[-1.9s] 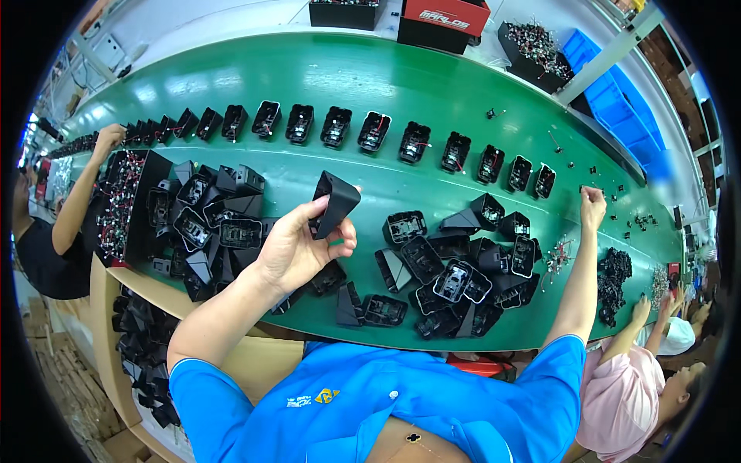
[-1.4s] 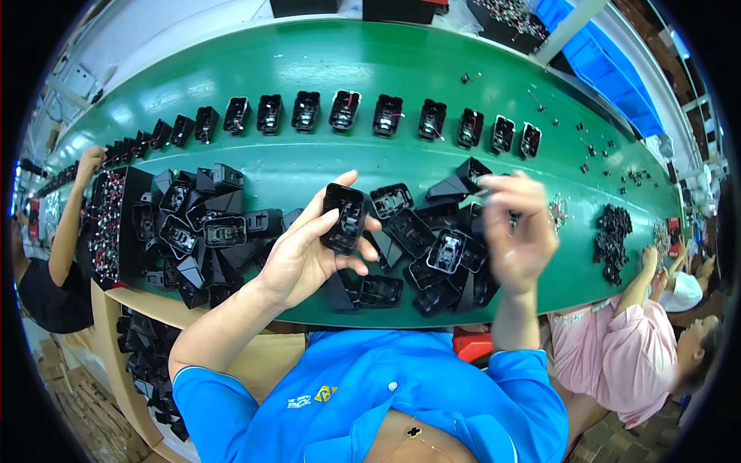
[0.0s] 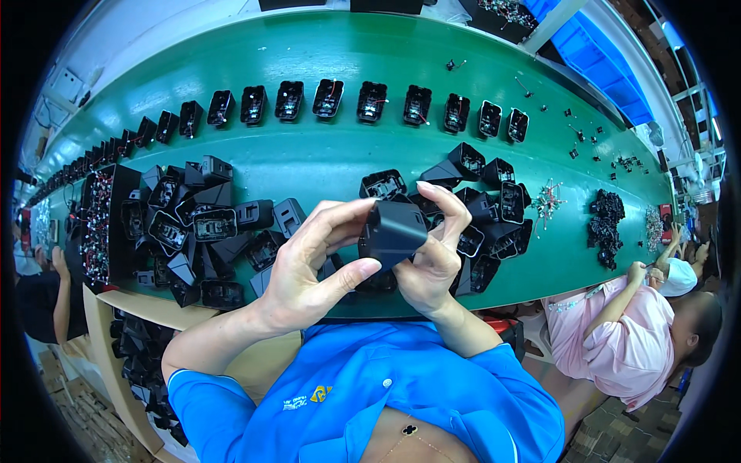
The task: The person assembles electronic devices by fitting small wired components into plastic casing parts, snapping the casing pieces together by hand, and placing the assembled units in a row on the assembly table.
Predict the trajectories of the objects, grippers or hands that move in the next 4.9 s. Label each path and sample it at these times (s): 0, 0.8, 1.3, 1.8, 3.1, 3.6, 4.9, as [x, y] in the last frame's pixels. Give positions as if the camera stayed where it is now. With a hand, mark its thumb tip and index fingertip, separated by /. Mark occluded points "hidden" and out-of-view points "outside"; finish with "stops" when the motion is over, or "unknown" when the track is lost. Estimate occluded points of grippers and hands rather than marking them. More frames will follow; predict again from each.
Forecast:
black plastic casing: [394, 231] [390, 224] [564, 134] [541, 136] stops
black plastic casing: hidden hidden hidden hidden [374, 222] [329, 207] [446, 240]
small wired component: hidden hidden hidden hidden hidden [564, 159] [522, 217]
left hand: [374, 268]/[374, 200] [359, 253]/[361, 198] [356, 303]/[364, 263] [345, 283]/[357, 249] [359, 258]/[368, 210] [316, 184]/[335, 169] [398, 207]/[460, 203]
right hand: [378, 245]/[384, 237] [356, 265]/[374, 246] [540, 146]/[551, 138] [530, 151]/[532, 140] [565, 163]/[566, 158] [568, 163]/[569, 162] [524, 226]/[535, 219]

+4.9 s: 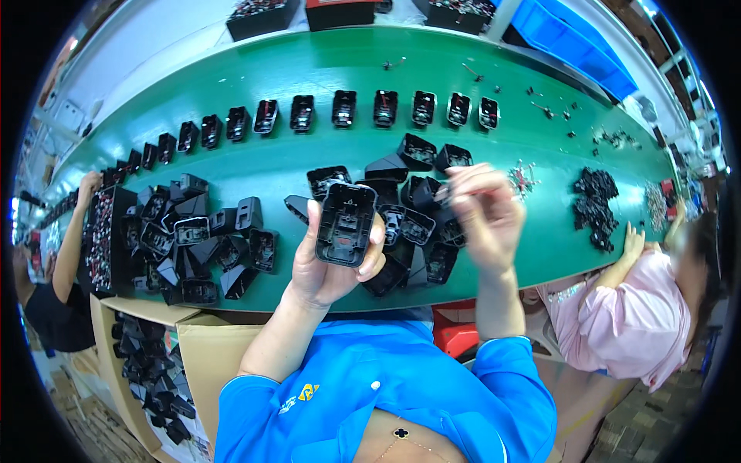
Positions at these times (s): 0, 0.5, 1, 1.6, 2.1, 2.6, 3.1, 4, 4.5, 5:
black plastic casing: [345, 223] [360, 230] [366, 218] [415, 221] [434, 161] [516, 124] [511, 124] stops
small wired component: [443, 193] [383, 242] [380, 239] hidden hidden hidden hidden hidden hidden hidden
left hand: [305, 199]/[370, 189] [320, 207]/[368, 195] [354, 211]/[361, 183] [411, 251]/[407, 203] [394, 194]/[388, 154] [297, 158]/[308, 142] [299, 159]/[310, 147] [327, 166]/[334, 154] [329, 167]/[336, 156] [332, 174]/[334, 160]
right hand: [448, 203]/[459, 193] [367, 254]/[376, 244] [364, 248]/[375, 239] [396, 240]/[409, 220] [427, 191]/[440, 159] [515, 143]/[518, 132] [510, 143]/[515, 132] [537, 423]/[561, 411] outside outside

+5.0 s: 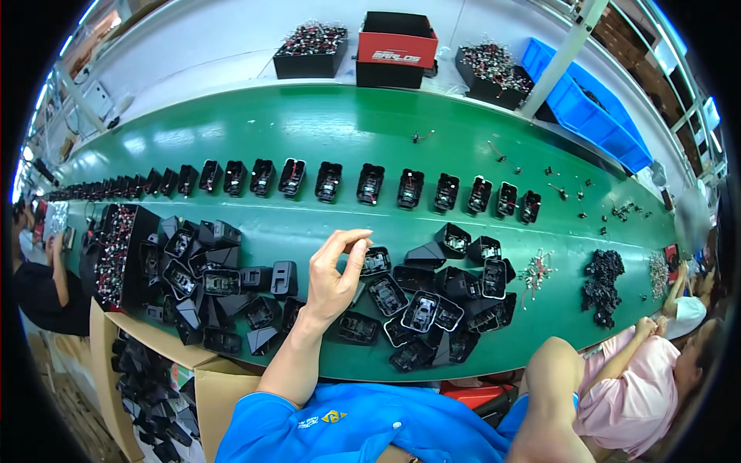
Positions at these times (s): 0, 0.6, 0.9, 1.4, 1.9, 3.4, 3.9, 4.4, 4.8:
black plastic casing: [374, 262] [381, 261] [362, 243] [365, 252] [350, 244] [422, 276] [448, 298] [502, 230] [555, 212]
small wired component: [416, 138] [421, 138] [424, 123] [452, 311] [377, 300] [414, 307] hidden hidden hidden
left hand: [362, 250]/[366, 237] [373, 259]/[371, 242] [360, 249]/[357, 232] [370, 268]/[382, 231] [351, 243]/[386, 219] [412, 274]/[417, 244] [431, 322]/[438, 271] [395, 282]/[392, 237] [339, 298]/[355, 273]

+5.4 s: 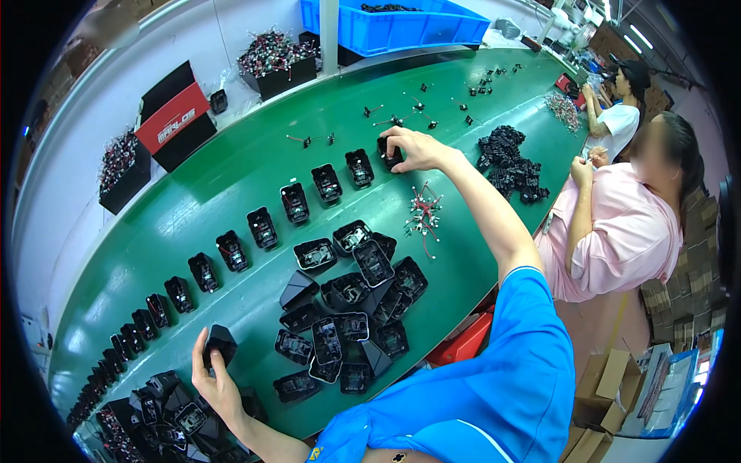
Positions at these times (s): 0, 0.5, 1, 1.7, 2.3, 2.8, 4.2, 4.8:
black plastic casing: [219, 346] [189, 359] [198, 367] [218, 348] [258, 343] [263, 340] [411, 130] [411, 141]
small wired component: hidden hidden hidden [443, 126] [278, 353] [298, 334] hidden hidden
left hand: [218, 354]/[211, 334] [197, 360]/[176, 338] [204, 365]/[199, 320] [216, 354]/[216, 308] [251, 349]/[234, 303] [288, 352]/[251, 307] [295, 334]/[279, 309] [286, 333]/[279, 321]
right hand: [399, 170]/[396, 155] [413, 123]/[415, 112] [429, 131]/[433, 132] [429, 125]/[431, 125] [286, 360]/[280, 359] [300, 344]/[297, 347] [413, 153]/[416, 137] [418, 162]/[418, 147]

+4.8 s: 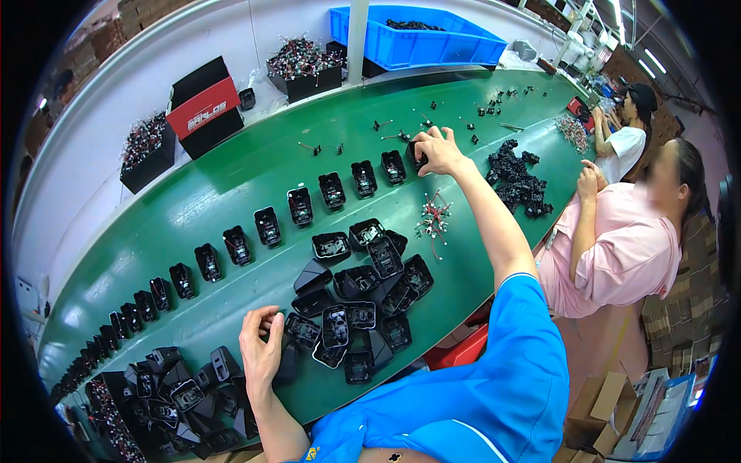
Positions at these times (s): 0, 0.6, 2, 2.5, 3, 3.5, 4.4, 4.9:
black plastic casing: [285, 365] [285, 365] [259, 326] [271, 316] [288, 319] [275, 336] [306, 307] [333, 309]
small wired component: hidden [372, 127] [343, 258] [324, 297] [308, 325] [329, 314] [332, 319] hidden
left hand: [283, 327]/[279, 315] [295, 360]/[282, 337] [224, 321]/[253, 302] [247, 316]/[281, 288] [258, 310]/[286, 284] [262, 324]/[305, 299] [315, 325]/[287, 285] [334, 339]/[312, 300]
right hand: [423, 176]/[423, 162] [379, 144]/[387, 135] [358, 265]/[356, 256] [337, 312]/[336, 306] [321, 329]/[318, 327] [335, 325]/[337, 321] [332, 324]/[328, 323] [343, 319]/[336, 313]

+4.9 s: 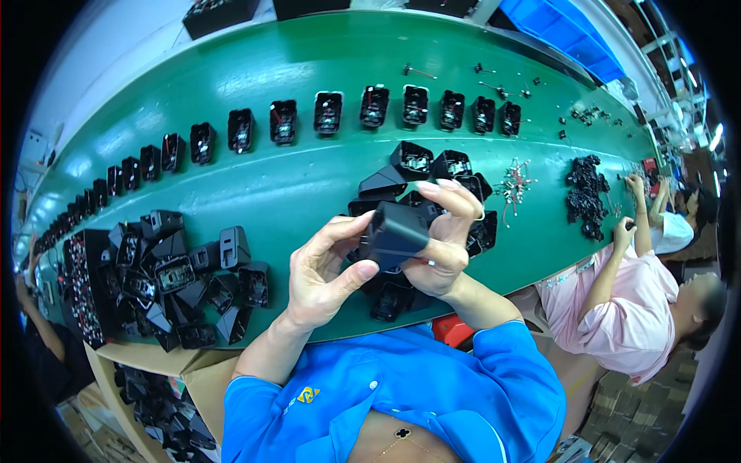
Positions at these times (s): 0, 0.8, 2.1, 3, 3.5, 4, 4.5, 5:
black plastic casing: [395, 235] [542, 121] [529, 121] stops
black plastic casing: [345, 240] [345, 240] [294, 197] [289, 214] [345, 209] [361, 202] [389, 209] [373, 211]
small wired component: [408, 69] [408, 69] [393, 68] [372, 54] [358, 228] hidden hidden hidden
left hand: [373, 269]/[363, 213] [333, 226]/[337, 201] [291, 200]/[307, 170] [298, 211]/[320, 175] [323, 200]/[332, 161] [348, 217]/[336, 168] [377, 242]/[356, 187] [369, 240]/[354, 190]
right hand: [387, 248]/[386, 239] [536, 135]/[539, 127] [384, 76]/[383, 71] [395, 69]/[394, 66] [371, 229]/[364, 227] [371, 222]/[372, 220] [387, 221]/[390, 218] [378, 240]/[385, 225]

